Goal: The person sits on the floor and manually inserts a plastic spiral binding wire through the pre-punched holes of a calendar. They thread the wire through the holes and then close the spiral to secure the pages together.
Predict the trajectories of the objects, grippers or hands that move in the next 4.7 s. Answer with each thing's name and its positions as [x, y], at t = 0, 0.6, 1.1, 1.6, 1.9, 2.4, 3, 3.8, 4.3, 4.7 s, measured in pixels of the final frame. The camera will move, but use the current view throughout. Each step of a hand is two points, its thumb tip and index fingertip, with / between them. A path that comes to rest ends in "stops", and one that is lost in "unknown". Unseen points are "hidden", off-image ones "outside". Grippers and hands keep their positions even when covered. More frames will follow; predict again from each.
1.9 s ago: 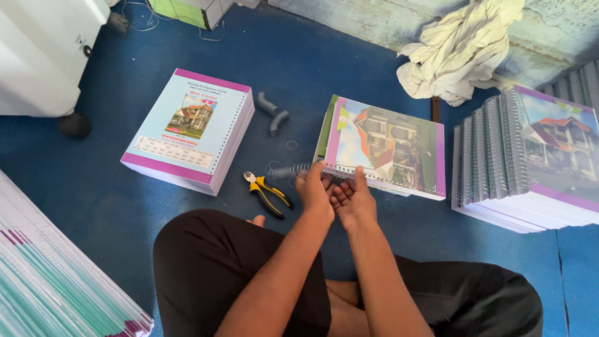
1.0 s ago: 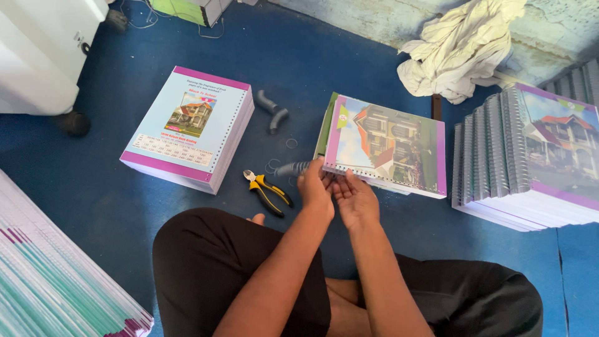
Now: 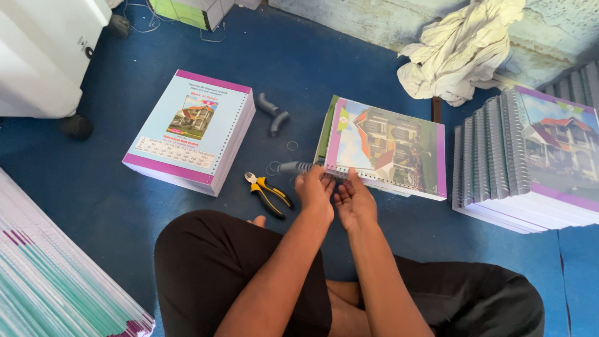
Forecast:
left hand: [321, 166]/[314, 165] [323, 158]/[315, 164] [332, 160]/[319, 165] [327, 165]/[329, 166] [332, 163]/[330, 168] [333, 159]/[337, 166] [332, 168]/[321, 164] [328, 164]/[333, 166] [336, 159]/[334, 170] [332, 166]/[335, 168]
right hand: [353, 170]/[350, 176] [350, 172]/[346, 174] [354, 165]/[341, 175] [353, 169]/[346, 183] [363, 172]/[351, 172] [367, 177]/[351, 178] [369, 172]/[349, 185] [364, 172]/[359, 178] [353, 180]/[356, 171] [361, 170]/[352, 182]

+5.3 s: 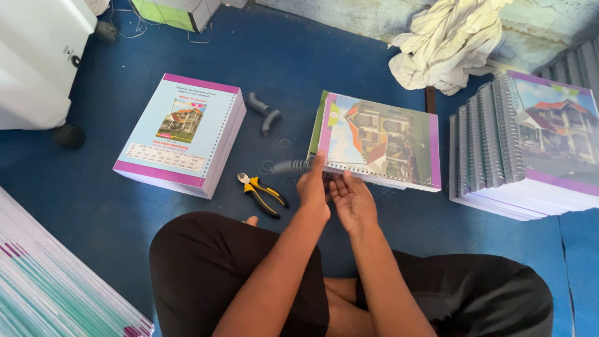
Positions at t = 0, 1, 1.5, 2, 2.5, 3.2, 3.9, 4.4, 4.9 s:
left hand: [319, 156]/[326, 167] [314, 161]/[317, 162] [327, 163]/[320, 167] [315, 162]/[317, 161] [326, 159]/[323, 167] [319, 164]/[311, 166] [327, 166]/[318, 165] [329, 163]/[327, 165] [336, 162]/[331, 170]
right hand: [348, 172]/[348, 167] [364, 169]/[350, 174] [366, 167]/[351, 174] [365, 170]/[351, 177] [356, 169]/[350, 166] [354, 168]/[346, 170] [348, 165]/[342, 174] [350, 168]/[345, 175] [367, 171]/[351, 172]

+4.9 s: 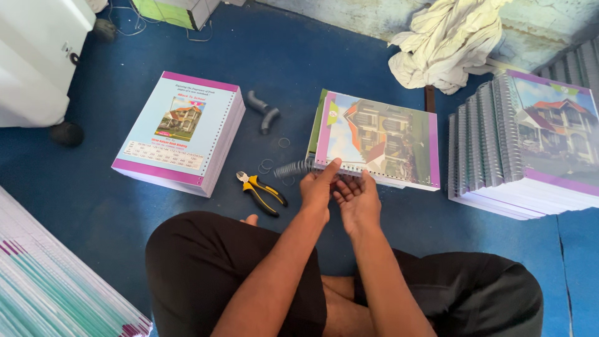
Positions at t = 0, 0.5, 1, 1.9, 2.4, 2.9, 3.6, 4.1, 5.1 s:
left hand: [336, 161]/[332, 170] [325, 163]/[330, 164] [327, 158]/[330, 168] [324, 159]/[327, 163] [328, 165]/[325, 167] [328, 160]/[329, 163] [333, 162]/[332, 162] [334, 157]/[334, 166] [333, 163]/[333, 169]
right hand: [367, 171]/[352, 172] [370, 165]/[351, 182] [368, 171]/[351, 178] [361, 171]/[355, 171] [364, 165]/[350, 176] [355, 174]/[357, 173] stops

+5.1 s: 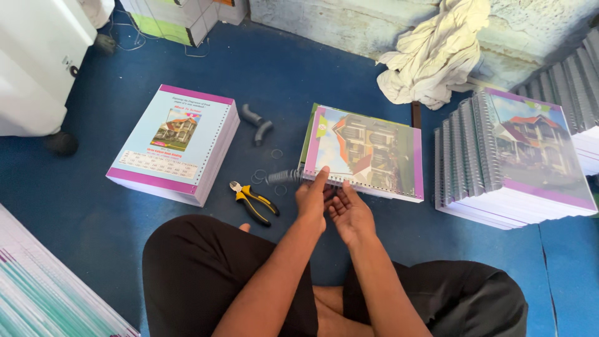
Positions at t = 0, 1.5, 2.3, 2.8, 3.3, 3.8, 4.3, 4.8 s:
left hand: [325, 171]/[326, 177] [322, 171]/[316, 180] [324, 175]/[322, 174] [324, 169]/[320, 180] [318, 169]/[321, 173] [323, 173]/[321, 179] [312, 170]/[318, 171] [319, 167]/[318, 177]
right hand: [347, 184]/[344, 190] [346, 183]/[343, 187] [348, 180]/[343, 185] [358, 183]/[349, 186] [360, 184]/[350, 186] [362, 178]/[346, 187] [353, 182]/[348, 183] [349, 183]/[348, 179]

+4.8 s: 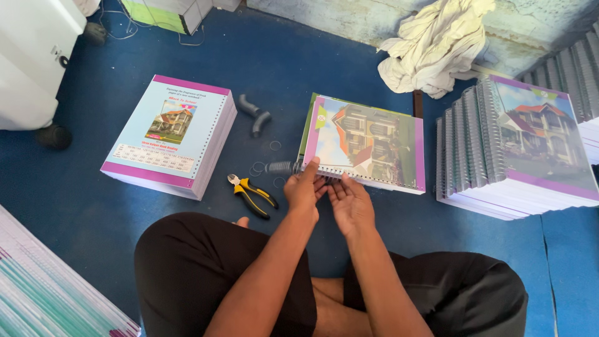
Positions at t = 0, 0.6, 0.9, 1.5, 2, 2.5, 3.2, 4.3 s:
right hand: [347, 176]/[346, 172] [346, 171]/[342, 176] [345, 176]/[343, 171] [346, 170]/[343, 176] [345, 178]/[345, 173] [364, 173]/[348, 176] [365, 171]/[346, 181] [354, 174]/[352, 172]

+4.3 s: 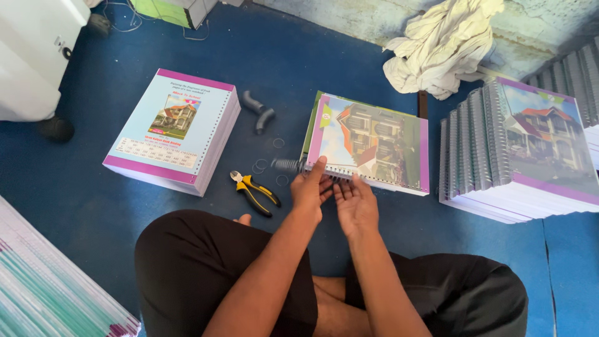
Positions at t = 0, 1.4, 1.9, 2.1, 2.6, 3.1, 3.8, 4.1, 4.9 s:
left hand: [323, 161]/[322, 170] [317, 171]/[315, 168] [322, 163]/[317, 172] [316, 165]/[317, 167] [318, 163]/[316, 171] [314, 165]/[317, 165] [312, 158]/[319, 169] [317, 167]/[318, 166] [317, 165]/[319, 165]
right hand: [357, 175]/[355, 173] [352, 174]/[349, 175] [350, 179]/[353, 172] [349, 176]/[351, 174] [352, 175]/[349, 174] [352, 173]/[347, 177] [372, 177]/[358, 178] stops

